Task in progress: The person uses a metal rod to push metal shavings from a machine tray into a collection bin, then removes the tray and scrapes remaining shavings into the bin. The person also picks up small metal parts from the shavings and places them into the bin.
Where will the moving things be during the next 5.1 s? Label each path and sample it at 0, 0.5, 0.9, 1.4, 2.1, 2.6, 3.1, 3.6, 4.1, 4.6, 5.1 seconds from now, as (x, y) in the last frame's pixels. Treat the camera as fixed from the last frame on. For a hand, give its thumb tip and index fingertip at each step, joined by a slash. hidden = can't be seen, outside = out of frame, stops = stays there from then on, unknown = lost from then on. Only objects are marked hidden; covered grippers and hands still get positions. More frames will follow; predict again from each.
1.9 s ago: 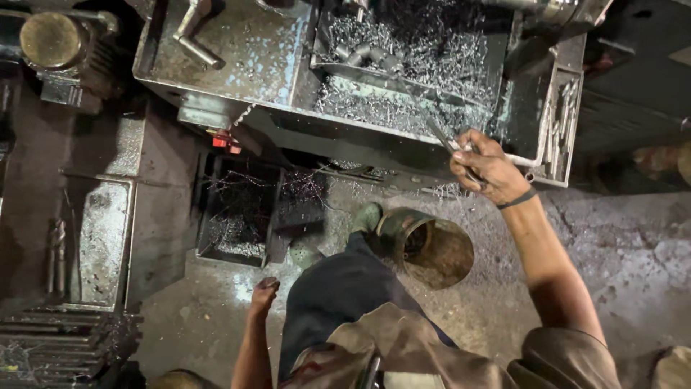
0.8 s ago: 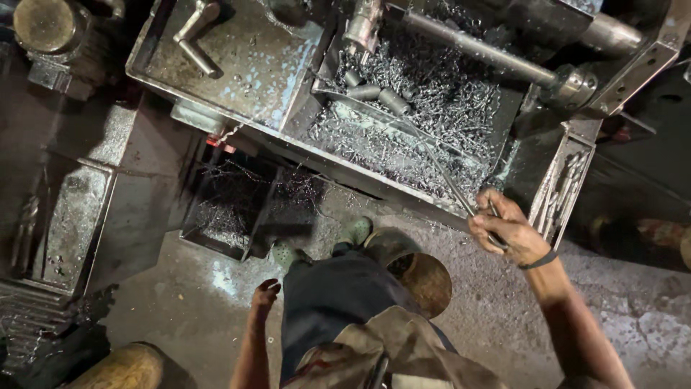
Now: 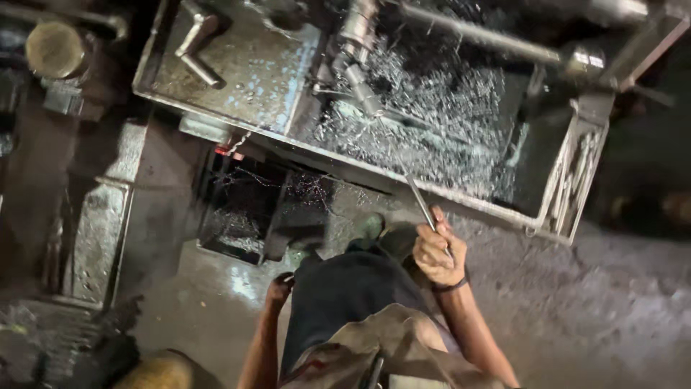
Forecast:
hooked metal rod: (410, 182) (433, 367) (418, 322) (442, 235) (435, 105) (438, 175) (429, 173) (427, 198) (394, 168) (399, 163) (417, 151)
small metal cylinder: (369, 102) (461, 304) hidden hidden hidden hidden hidden hidden hidden hidden hidden
small metal cylinder: (356, 78) (472, 294) hidden hidden hidden hidden hidden hidden hidden hidden hidden
small metal cylinder: (344, 63) (470, 256) hidden hidden hidden hidden hidden hidden hidden hidden hidden
small metal cylinder: hidden hidden hidden hidden hidden (434, 103) (418, 95) (405, 103) (364, 94) (365, 89) (389, 89)
left hand: (300, 271)/(300, 264) (261, 261)/(262, 252) (312, 267)/(318, 255) (249, 283)/(249, 279) (286, 282)/(295, 274) (284, 247)/(289, 244) (282, 268)/(281, 260) (279, 259)/(279, 252) (284, 272)/(284, 264) stops
right hand: (441, 227)/(442, 220) outside (406, 331)/(414, 330) (422, 316)/(435, 322) (437, 124)/(443, 128) (443, 229)/(454, 228) (428, 221)/(441, 216) (439, 230)/(443, 231) (403, 207)/(413, 200) (430, 206)/(425, 201) (432, 182)/(439, 179)

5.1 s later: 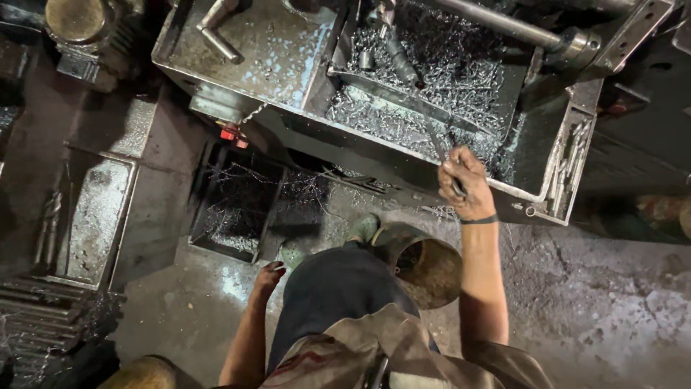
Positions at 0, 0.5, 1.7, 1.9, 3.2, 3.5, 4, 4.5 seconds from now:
hooked metal rod: (432, 132) (441, 134) (384, 133) (404, 145) (460, 212) (475, 360) (573, 283) (521, 231)
small metal cylinder: (407, 71) (398, 69) (368, 73) (381, 92) (476, 124) (501, 300) hidden hidden
left hand: (292, 264)/(291, 256) (303, 261)/(307, 255) (298, 246)/(295, 235) (281, 254)/(281, 246) (288, 257)/(289, 246) (297, 249)/(302, 239) (367, 149)/(373, 142) (361, 54)/(354, 40)
right hand: (447, 162)/(454, 159) (463, 160)/(466, 153) (389, 174)/(396, 165) (411, 181)/(417, 173) (457, 333)/(454, 325) outside (494, 341)/(528, 328) (542, 302)/(550, 282)

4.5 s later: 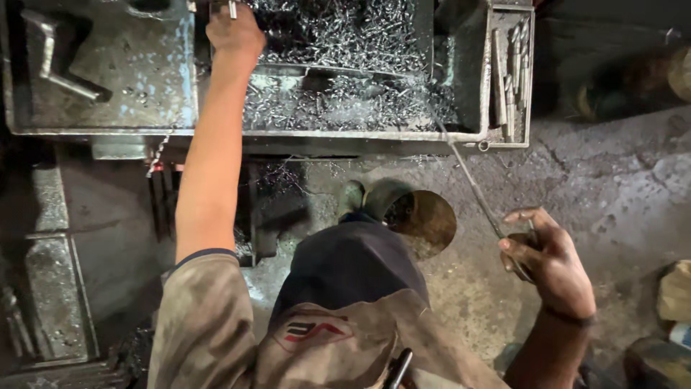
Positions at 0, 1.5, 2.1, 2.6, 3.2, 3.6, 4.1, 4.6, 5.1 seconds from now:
hooked metal rod: (468, 175) (481, 300) (498, 249) (446, 141) hidden hidden hidden hidden hidden
rectangular metal chip tray: (329, 35) (329, 35) (329, 35) (329, 35) (325, 31) (329, 27) (315, 51) (341, 75) (327, 102)
pile of metal shavings: (340, 35) (340, 35) (340, 35) (340, 35) (327, 28) (327, 26) (307, 52) (300, 37) (318, 96)
left hand: (254, 28)/(241, 14) (294, 27)/(282, 41) (428, 201)/(423, 192) (274, 64)/(264, 48) (279, 72)/(265, 66) (286, 70)/(275, 68) (273, 115)/(261, 115) (259, 64)/(250, 69) (295, 131)/(269, 127)
right hand: (502, 243)/(507, 220) outside (490, 294)/(498, 276) (478, 124)/(473, 123) (392, 88)/(394, 79) (396, 76)/(399, 75) (403, 125)/(413, 120) (429, 80)/(458, 72) (384, 138)/(410, 141)

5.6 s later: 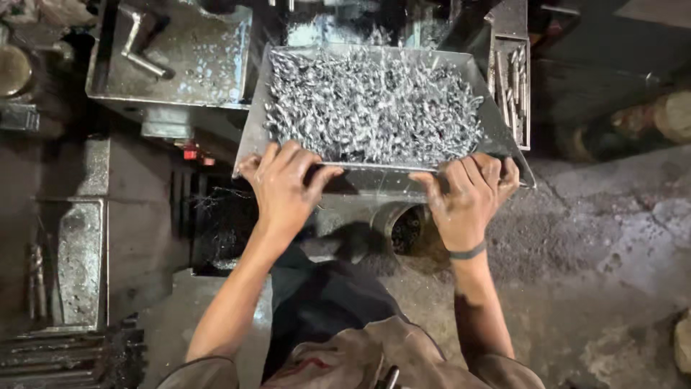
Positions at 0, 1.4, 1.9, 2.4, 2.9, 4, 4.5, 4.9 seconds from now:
rectangular metal chip tray: (376, 113) (366, 118) (355, 108) (369, 89) (439, 116) (437, 120) (429, 110) (442, 105)
pile of metal shavings: (369, 108) (365, 102) (354, 96) (390, 42) (449, 74) (421, 94) (405, 101) (422, 100)
left hand: (340, 160)/(317, 156) (273, 74)/(277, 57) (269, 56)/(275, 49) (285, 52)/(293, 52) (335, 20)/(345, 23) (330, 45)/(332, 24) (340, 26)/(340, 23) (335, 159)/(330, 122)
right hand: (414, 163)/(436, 170) (526, 179)/(531, 163) (520, 173)/(517, 162) (609, 96)/(603, 87) outside (558, 206)/(585, 201) (545, 197)/(543, 198) (570, 181)/(557, 174)

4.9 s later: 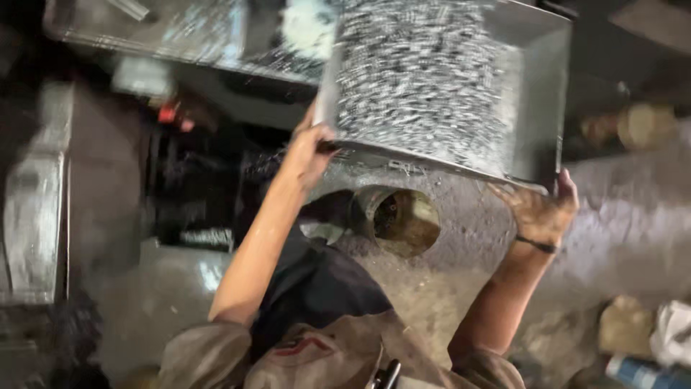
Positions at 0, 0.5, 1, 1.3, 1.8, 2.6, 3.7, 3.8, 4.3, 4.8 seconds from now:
hooked metal rod: hidden hidden hidden hidden hidden hidden (462, 123) (469, 122) (468, 141) (438, 34)
rectangular metal chip tray: (443, 92) (384, 171) (237, 248) (212, 223) (215, 225) (293, 187) (221, 96) (216, 92) (216, 89) (231, 103)
pile of metal shavings: (423, 84) (341, 152) (230, 250) (192, 217) hidden hidden hidden hidden hidden hidden
left hand: (330, 137)/(326, 97) (266, 283)/(264, 234) (182, 322)/(195, 316) (161, 281)/(179, 274) (153, 257)/(171, 253) (192, 277)/(192, 263) (51, 152)/(50, 122) (59, 157)/(27, 131) (41, 136)/(64, 117) (68, 154)/(80, 140)
right hand: (553, 179)/(541, 171) (498, 267)/(500, 254) (297, 249)/(294, 242) (258, 213)/(262, 207) (256, 190)/(255, 194) (391, 280)/(398, 246) (439, 114)/(441, 114) (446, 119)/(456, 98) (516, 226)/(533, 204) (443, 36)/(440, 37)

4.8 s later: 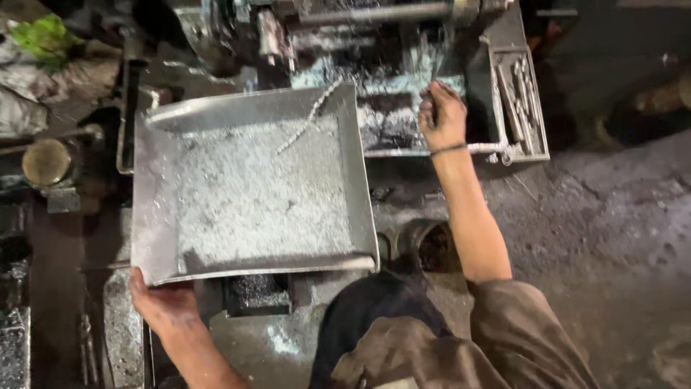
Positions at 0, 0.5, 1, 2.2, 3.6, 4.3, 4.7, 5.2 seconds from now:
hooked metal rod: (430, 78) (399, 53) (434, 159) (407, 80) (510, 219) (356, 67) (395, 47) (427, 113)
rectangular metal chip tray: (257, 189) (258, 201) (259, 192) (253, 202) (263, 182) (272, 204) (271, 204) (276, 199)
left hand: (133, 270)/(143, 253) (148, 293)/(156, 280) (137, 276)/(145, 263) (135, 292)/(146, 284) (154, 276)/(154, 268) (169, 309)/(176, 306) (167, 305)/(176, 311) (178, 305)/(187, 303)
right hand: (435, 79)/(433, 80) (405, 75)/(405, 61) (476, 183)/(460, 169) (406, 83)/(405, 79) (506, 288)/(519, 266) (377, 74)/(372, 67) (395, 53)/(389, 40) (482, 117)/(461, 106)

